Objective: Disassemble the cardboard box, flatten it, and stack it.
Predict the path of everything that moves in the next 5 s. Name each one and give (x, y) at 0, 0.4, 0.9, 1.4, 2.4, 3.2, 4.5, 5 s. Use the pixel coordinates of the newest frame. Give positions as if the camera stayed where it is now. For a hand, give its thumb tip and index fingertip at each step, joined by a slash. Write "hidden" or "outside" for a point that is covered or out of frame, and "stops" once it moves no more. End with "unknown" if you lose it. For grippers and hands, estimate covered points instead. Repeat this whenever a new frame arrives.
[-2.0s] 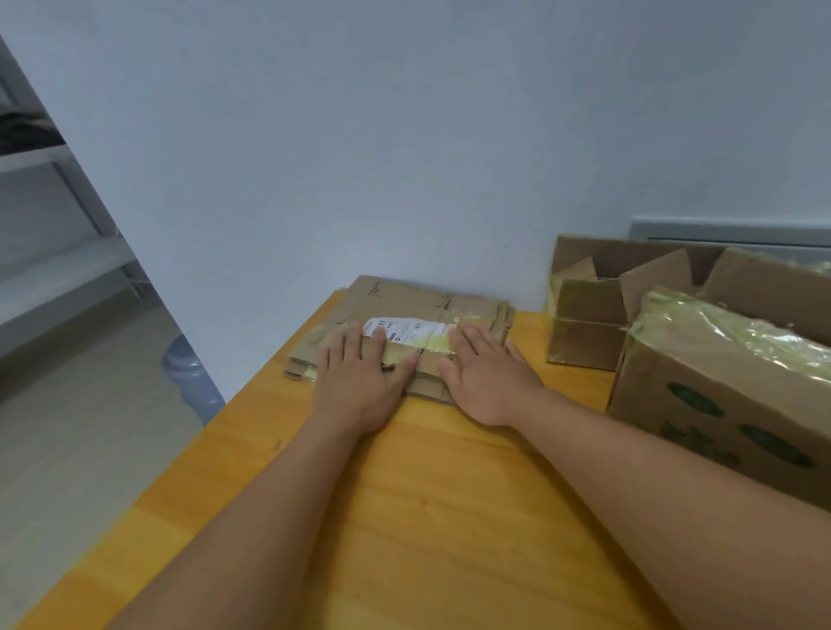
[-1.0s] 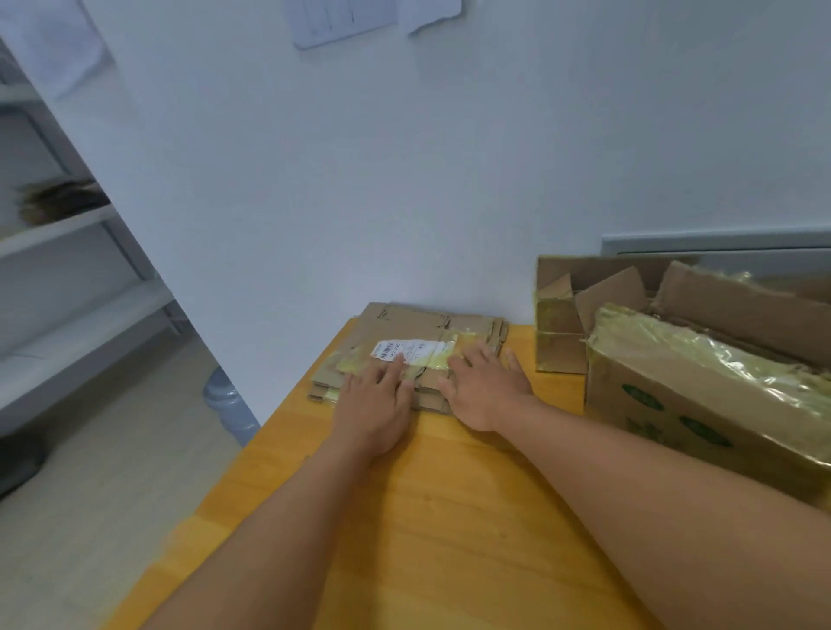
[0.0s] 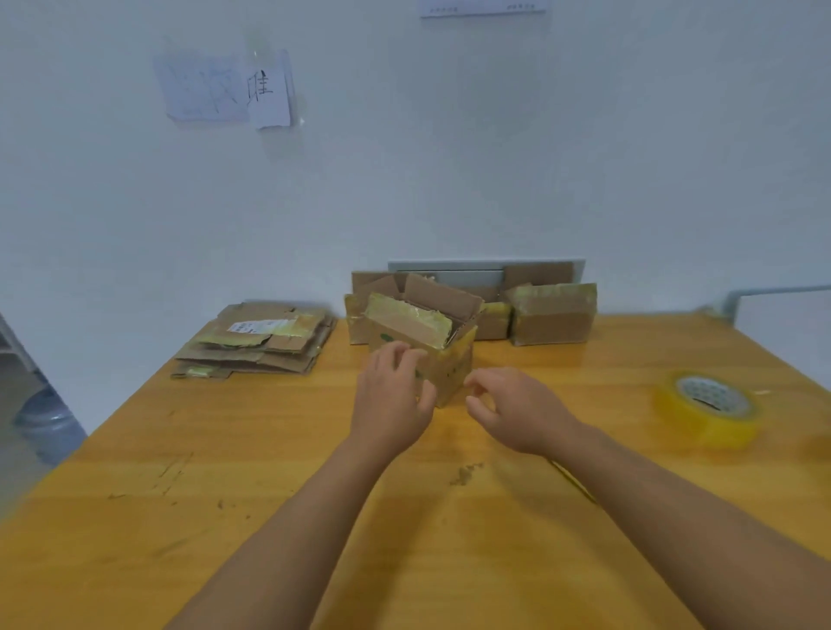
cardboard box with green print: (423, 335) (421, 331) (437, 361) (418, 411) (410, 375) (438, 391) (474, 391) (495, 394)
yellow utility knife: (571, 479) (571, 479) (571, 479) (571, 479) (571, 479) (572, 437) (535, 362) (554, 366)
left hand: (425, 380)/(420, 351) (455, 356)/(449, 330) (439, 315)/(435, 312) (387, 308)/(389, 311) (393, 369)/(346, 332) (476, 401)/(433, 347) (473, 349)/(444, 316) (505, 351)/(467, 313)
right hand: (466, 394)/(463, 386) (497, 417)/(492, 381) (474, 439)/(509, 354) (444, 454)/(493, 337) (477, 419)/(467, 387) (557, 437)/(556, 420) (511, 360)/(514, 331) (534, 362)/(537, 336)

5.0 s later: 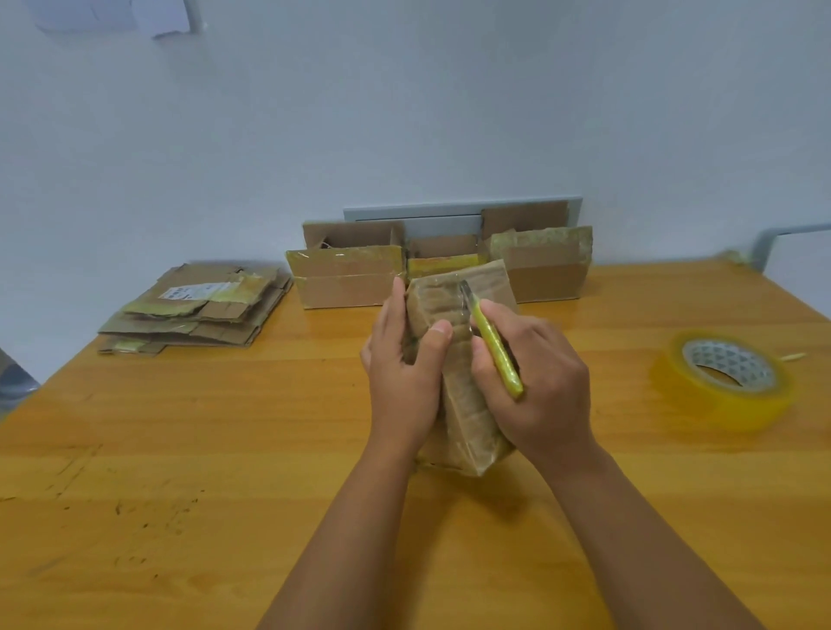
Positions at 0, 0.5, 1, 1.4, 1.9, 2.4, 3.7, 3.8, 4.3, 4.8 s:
cardboard box with green print: (454, 368) (472, 370) (482, 369) (480, 370) (476, 376) (475, 370) (458, 361) stops
yellow utility knife: (495, 347) (509, 342) (523, 350) (520, 358) (529, 394) (539, 442) (571, 465) (562, 459) (548, 455) (554, 448)
left hand: (443, 322)/(399, 271) (464, 326)/(420, 278) (476, 329)/(434, 280) (474, 327)/(432, 278) (467, 335)/(421, 285) (457, 332)/(418, 290) (428, 323)/(384, 296) (427, 321)/(383, 296) stops
right hand: (480, 337)/(487, 300) (495, 332)/(503, 301) (513, 340)/(512, 313) (506, 350)/(503, 320) (516, 396)/(511, 363) (530, 446)/(521, 411) (562, 473)/(547, 429) (549, 466)/(538, 422) (539, 458)/(526, 418) (541, 451)/(532, 411)

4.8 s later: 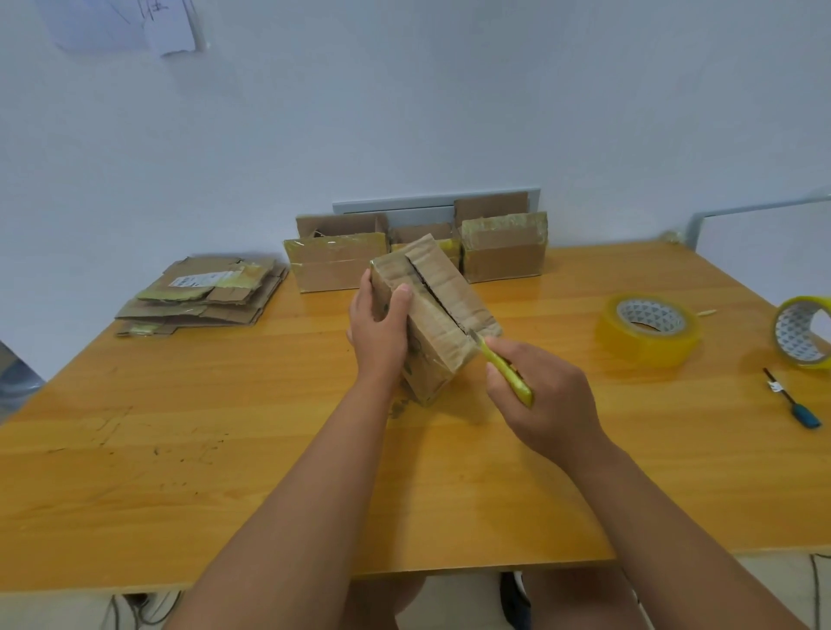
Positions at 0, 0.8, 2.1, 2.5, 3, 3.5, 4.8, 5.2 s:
cardboard box with green print: (432, 318) (435, 318) (430, 331) (444, 333) (432, 326) (428, 324) (412, 281) (409, 284)
yellow utility knife: (505, 370) (510, 372) (482, 304) (497, 314) (491, 279) (461, 307) (461, 299) (456, 308)
left hand: (405, 285)/(367, 272) (409, 285)/(373, 270) (422, 318)/(404, 277) (447, 330)/(425, 285) (421, 305)/(404, 263) (424, 307)/(404, 263) (407, 314)/(378, 277) (400, 320)/(375, 288)
right hand: (492, 366)/(487, 341) (498, 370)/(487, 346) (437, 314)/(476, 283) (459, 328)/(504, 284) (467, 279)/(459, 300) (445, 300)/(451, 299) (427, 302)/(452, 274) (421, 314)/(449, 281)

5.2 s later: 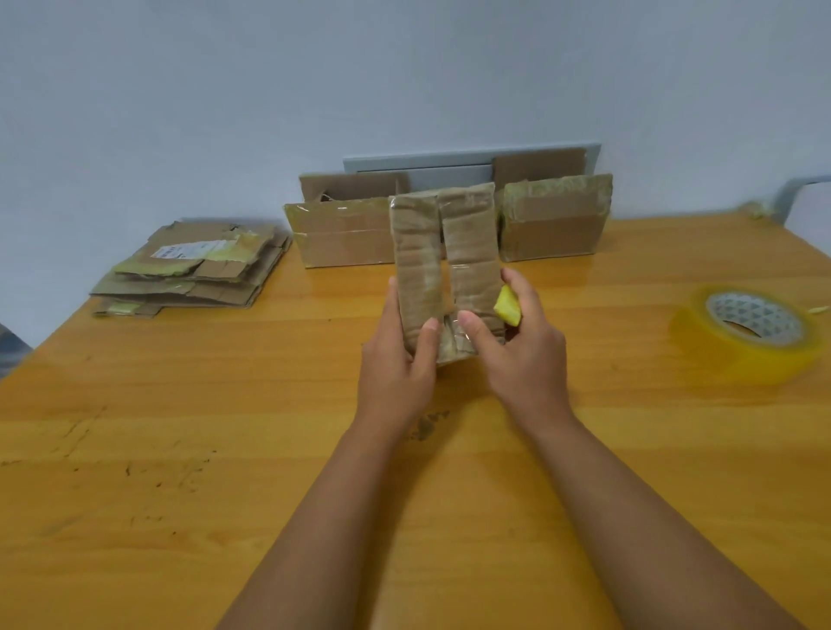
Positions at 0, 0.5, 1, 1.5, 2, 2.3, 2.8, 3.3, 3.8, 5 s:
cardboard box with green print: (445, 270) (410, 262) (414, 265) (406, 264) (444, 267) (431, 265) (415, 271) (420, 268) (418, 289) (390, 303)
yellow utility knife: (508, 304) (461, 363) (456, 373) (457, 378) (510, 329) (516, 324) (488, 330) (519, 319) (527, 319) (516, 310)
left hand: (433, 318)/(400, 273) (393, 314)/(352, 277) (395, 315)/(355, 277) (389, 315)/(346, 281) (420, 321)/(382, 276) (426, 321)/(417, 284) (415, 317)/(401, 319) (425, 333)/(345, 256) (418, 323)/(378, 314) (332, 282)/(305, 242)
right hand: (462, 311)/(499, 267) (444, 365)/(444, 325) (445, 376)/(444, 350) (448, 385)/(444, 363) (453, 331)/(495, 308) (454, 330)/(500, 308) (433, 363)/(463, 304) (465, 335)/(494, 292) (463, 335)/(508, 297) (490, 286)/(494, 295)

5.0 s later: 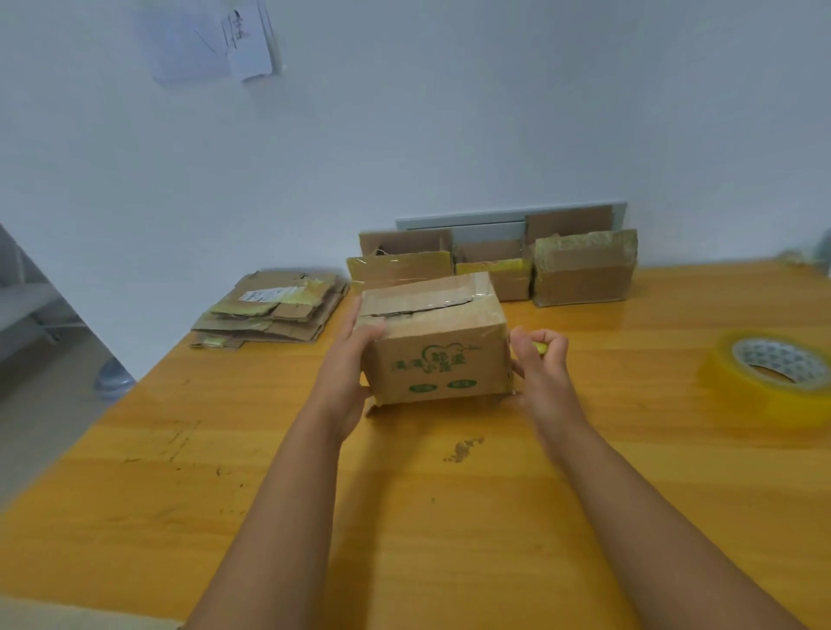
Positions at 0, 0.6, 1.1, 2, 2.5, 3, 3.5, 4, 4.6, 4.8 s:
cardboard box with green print: (434, 340) (432, 362) (431, 358) (427, 377) (438, 433) (440, 432) stops
yellow utility knife: (539, 348) (543, 344) (541, 371) (530, 343) (540, 378) (604, 374) (573, 359) (572, 371) (569, 371) (554, 373)
left hand: (389, 323)/(368, 292) (382, 352)/(374, 312) (431, 364)/(402, 322) (462, 344)/(465, 321) (486, 397)/(483, 358) (486, 378)/(483, 351) stops
right hand: (515, 328)/(522, 336) (503, 338)/(525, 343) (487, 358)/(522, 359) (484, 348)/(513, 340) (506, 383)/(529, 373) (586, 358)/(570, 340) (553, 357)/(532, 362) (543, 365)/(531, 373) (543, 365)/(530, 370) (528, 367)/(518, 376)

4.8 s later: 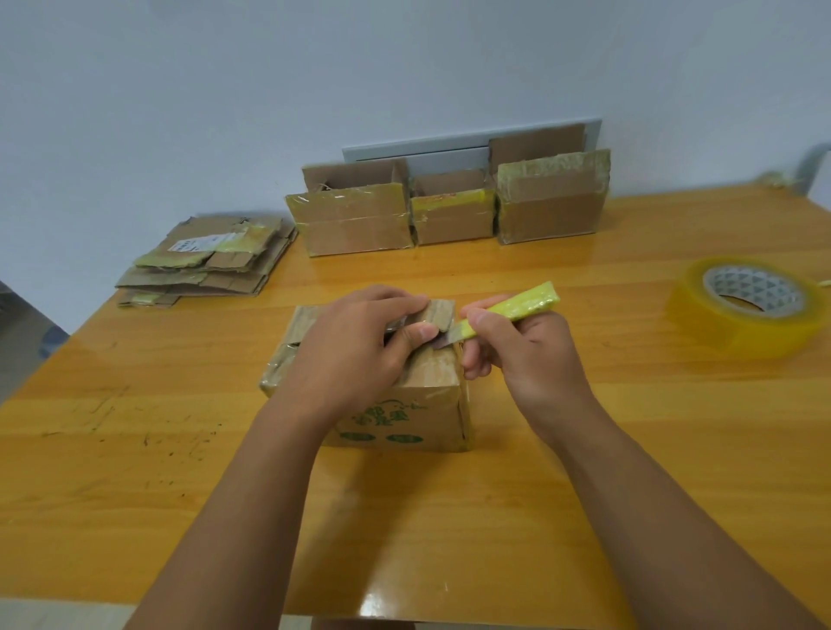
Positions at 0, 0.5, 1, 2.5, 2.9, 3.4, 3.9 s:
cardboard box with green print: (379, 379) (378, 379) (373, 380) (372, 344) stops
yellow utility knife: (503, 313) (517, 298) (520, 309) (497, 330) (494, 330) stops
left hand: (431, 320)/(428, 292) (422, 300)/(429, 294) (407, 326)/(413, 339) (415, 302)/(408, 315) (409, 295)/(405, 309) stops
right hand: (474, 308)/(461, 318) (485, 291)/(466, 307) (496, 308)/(484, 307) (479, 325)/(469, 310) (476, 326)/(467, 311) (466, 327)/(455, 313) (466, 331)/(459, 316)

